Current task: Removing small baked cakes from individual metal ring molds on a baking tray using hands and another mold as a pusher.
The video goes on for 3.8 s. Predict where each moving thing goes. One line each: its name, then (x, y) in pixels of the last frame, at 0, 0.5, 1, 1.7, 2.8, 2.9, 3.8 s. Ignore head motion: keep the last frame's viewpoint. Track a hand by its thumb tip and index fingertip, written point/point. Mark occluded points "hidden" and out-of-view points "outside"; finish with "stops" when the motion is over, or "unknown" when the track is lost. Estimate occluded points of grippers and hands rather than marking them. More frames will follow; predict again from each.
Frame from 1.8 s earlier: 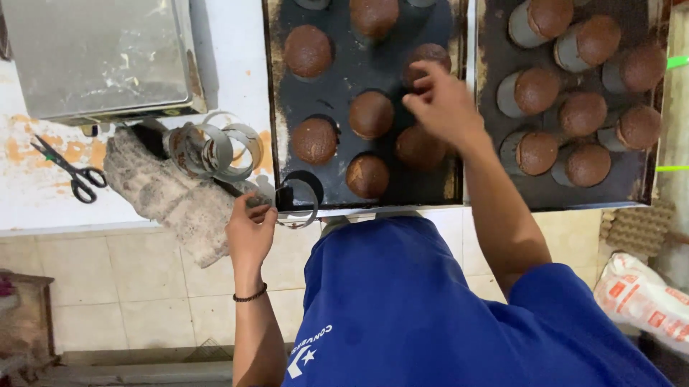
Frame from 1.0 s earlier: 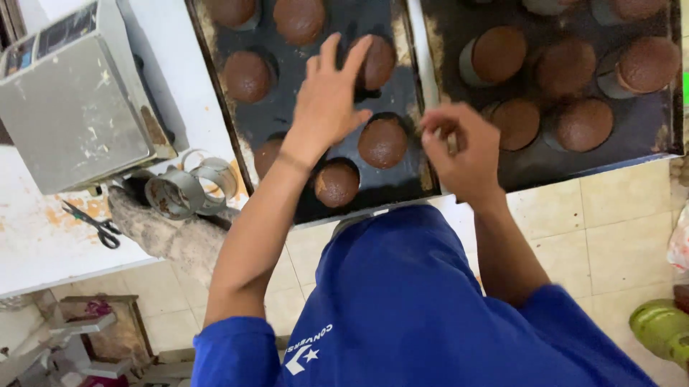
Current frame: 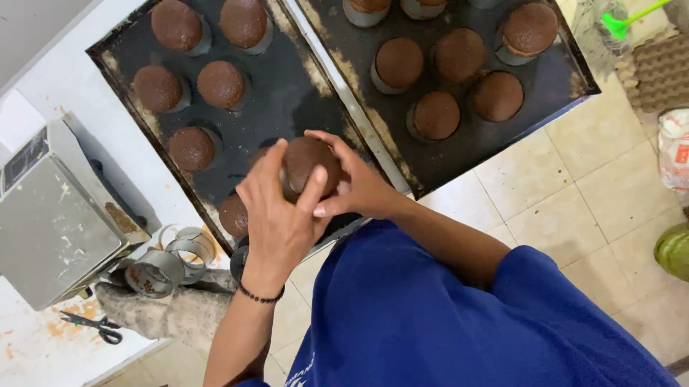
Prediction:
small chocolate cake: (310, 167) (304, 207) (299, 209) (309, 211) (304, 196) (307, 195) (297, 229)
metal ring mold: (289, 178) (297, 212) (295, 213) (313, 209) (305, 196) (307, 195) (288, 224)
left hand: (332, 186)/(322, 165) (315, 245)/(268, 194) (308, 235)/(260, 192) (315, 254)/(276, 187) (320, 254)/(290, 214) (321, 252)/(291, 207) (243, 221)/(240, 234)
right hand: (317, 208)/(311, 129) (333, 236)/(295, 150) (329, 196)/(293, 162) (325, 175)/(300, 170) (320, 156)/(286, 163) (319, 157)/(286, 164) (289, 193)/(264, 205)

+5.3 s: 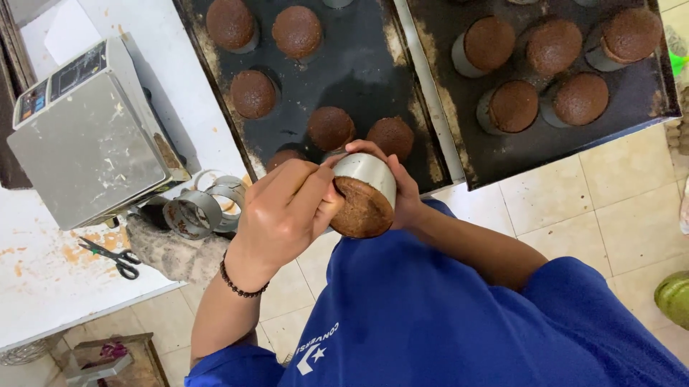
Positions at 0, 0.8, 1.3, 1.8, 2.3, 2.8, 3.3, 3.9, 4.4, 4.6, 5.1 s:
small chocolate cake: (362, 199) (357, 187) (366, 167) (367, 172) (374, 185) (373, 191) (370, 187) (391, 122) (375, 71) (373, 70) (368, 78)
metal ring mold: (364, 183) (359, 183) (367, 168) (374, 170) (390, 176) (378, 178) (375, 184) (205, 240) (235, 234) (236, 234) (244, 231)
left hand: (327, 175)/(333, 178) (311, 169)/(320, 164) (379, 202)/(349, 134) (393, 200)/(361, 140) (390, 211)/(376, 151) (355, 158)/(345, 169) (343, 153)/(342, 156) (173, 257)/(182, 263) (209, 254)/(201, 252) (210, 255)/(201, 251) (204, 266)/(194, 262)
right hand: (395, 154)/(350, 148) (397, 157)/(356, 135) (422, 179)/(384, 108) (409, 167)/(381, 122) (422, 144)/(365, 132) (396, 141)/(361, 143) (376, 127)/(344, 138) (393, 89)/(349, 108) (355, 85)/(349, 45) (353, 95)/(337, 44) (373, 122)/(332, 62)

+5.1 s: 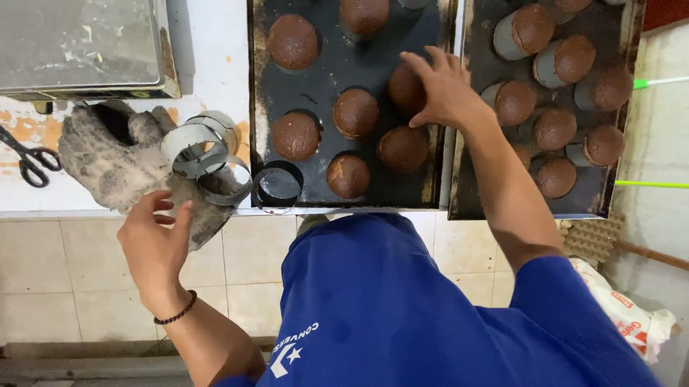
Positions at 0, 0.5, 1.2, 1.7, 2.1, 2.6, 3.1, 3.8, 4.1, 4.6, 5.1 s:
small chocolate cake: (292, 42) (292, 42) (311, 40) (411, 140) (399, 159) (404, 167) (402, 167) (398, 173) (402, 165) (397, 166) (394, 171)
metal ring mold: hidden hidden hidden hidden (441, 168) (449, 169) (433, 167) (423, 173) (436, 165) (428, 168) (423, 169)
left hand: (186, 202)/(171, 194) (234, 147)/(215, 135) (327, 76)/(329, 23) (451, 176)/(496, 144) (439, 206)/(440, 132) (424, 224)/(458, 134) (446, 226)/(441, 125) (420, 205)/(457, 143) (453, 231)/(464, 119) (418, 231)/(473, 144) (442, 224)/(446, 130)
right hand: (412, 127)/(403, 55) (402, 108)/(410, 37) (484, 165)/(515, 127) (440, 183)/(455, 104) (474, 181)/(425, 137) (460, 134)/(422, 123) (446, 146)/(417, 124) (445, 141)/(402, 131) (455, 144)/(412, 120) (444, 134)/(402, 121) (443, 145)/(406, 127)

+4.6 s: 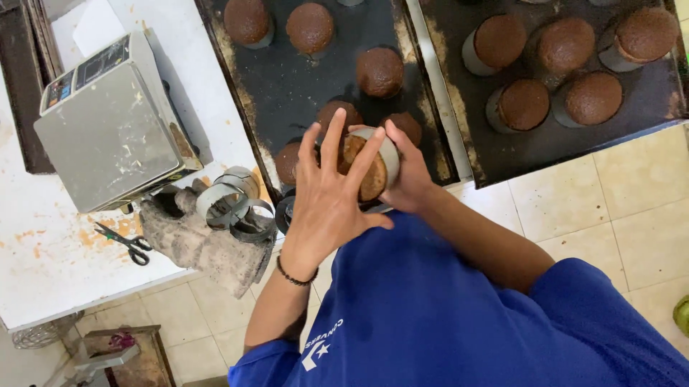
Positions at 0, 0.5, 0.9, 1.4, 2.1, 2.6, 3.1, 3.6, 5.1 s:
small chocolate cake: (365, 166) (359, 172) (366, 190) (360, 197) (363, 186) (360, 181) (352, 171) (360, 150) (283, 112)
metal ring mold: (377, 161) (364, 166) (371, 178) (365, 186) (363, 176) (360, 173) (352, 166) (355, 167) (231, 236)
left hand: (388, 224)/(381, 131) (384, 215)/(345, 131) (341, 160)/(325, 173) (340, 148)/(340, 163) (316, 144)/(306, 169) (313, 141)/(308, 160) (294, 128)/(292, 152) (283, 134)/(282, 145) (171, 275)/(174, 277)
right hand: (388, 122)/(350, 125) (390, 132)/(351, 130) (369, 140)/(341, 155) (367, 154)/(341, 153) (379, 140)/(348, 144) (367, 127)/(336, 127) (364, 117)/(330, 117) (358, 104)/(332, 110) (257, 121)/(236, 97)

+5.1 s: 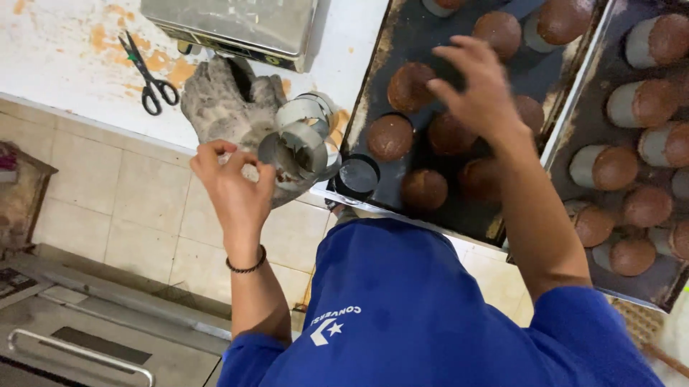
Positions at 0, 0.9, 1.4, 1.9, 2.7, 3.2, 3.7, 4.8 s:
metal ring mold: (293, 157) (331, 152) stops
small chocolate cake: (564, 19) (564, 19) (555, 22) (595, 5) (527, 175) (508, 184) (494, 182) (475, 191)
metal ring mold: (539, 35) hidden hidden (592, 3) (574, 189) (550, 198) (533, 194) (514, 192)
left hand: (260, 162)/(258, 166) (305, 164)/(290, 154) (288, 197)/(279, 197) (385, 177)/(379, 172) (587, 230)/(645, 159) (574, 245)/(614, 163) (531, 257)/(597, 164) (561, 175)/(541, 173)
right hand: (435, 85)/(436, 49) (542, 56)/outside (553, 36)/outside (595, 27)/outside (609, 190)/(575, 149) (593, 183)/(549, 148) (569, 183)/(535, 152) (537, 167)/(508, 151)

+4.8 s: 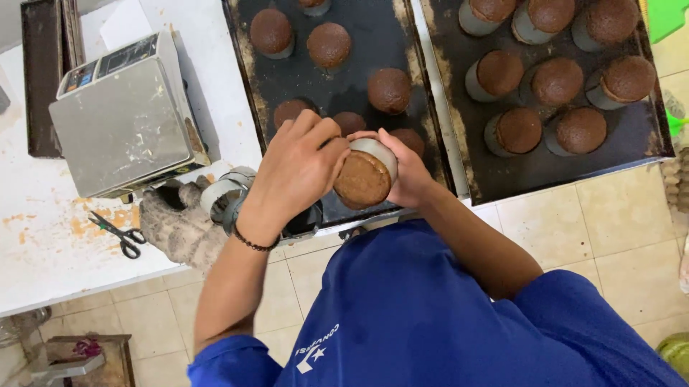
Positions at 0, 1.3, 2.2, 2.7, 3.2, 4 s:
small chocolate cake: (363, 177) (373, 198) (380, 213) (377, 194) (369, 187) (387, 78)
metal ring mold: (370, 166) (374, 189) (381, 208) (379, 187) (377, 179) (213, 205)
left hand: (352, 143)/(342, 149) (341, 173)/(343, 177) (371, 177)/(368, 182) (348, 163)/(354, 161) (358, 160)/(366, 155) (178, 202)/(176, 195)
right hand: (380, 133)/(352, 136) (383, 154)/(353, 155) (385, 155)/(352, 169) (396, 150)/(363, 148) (374, 136)/(345, 151) (410, 62)/(381, 57)

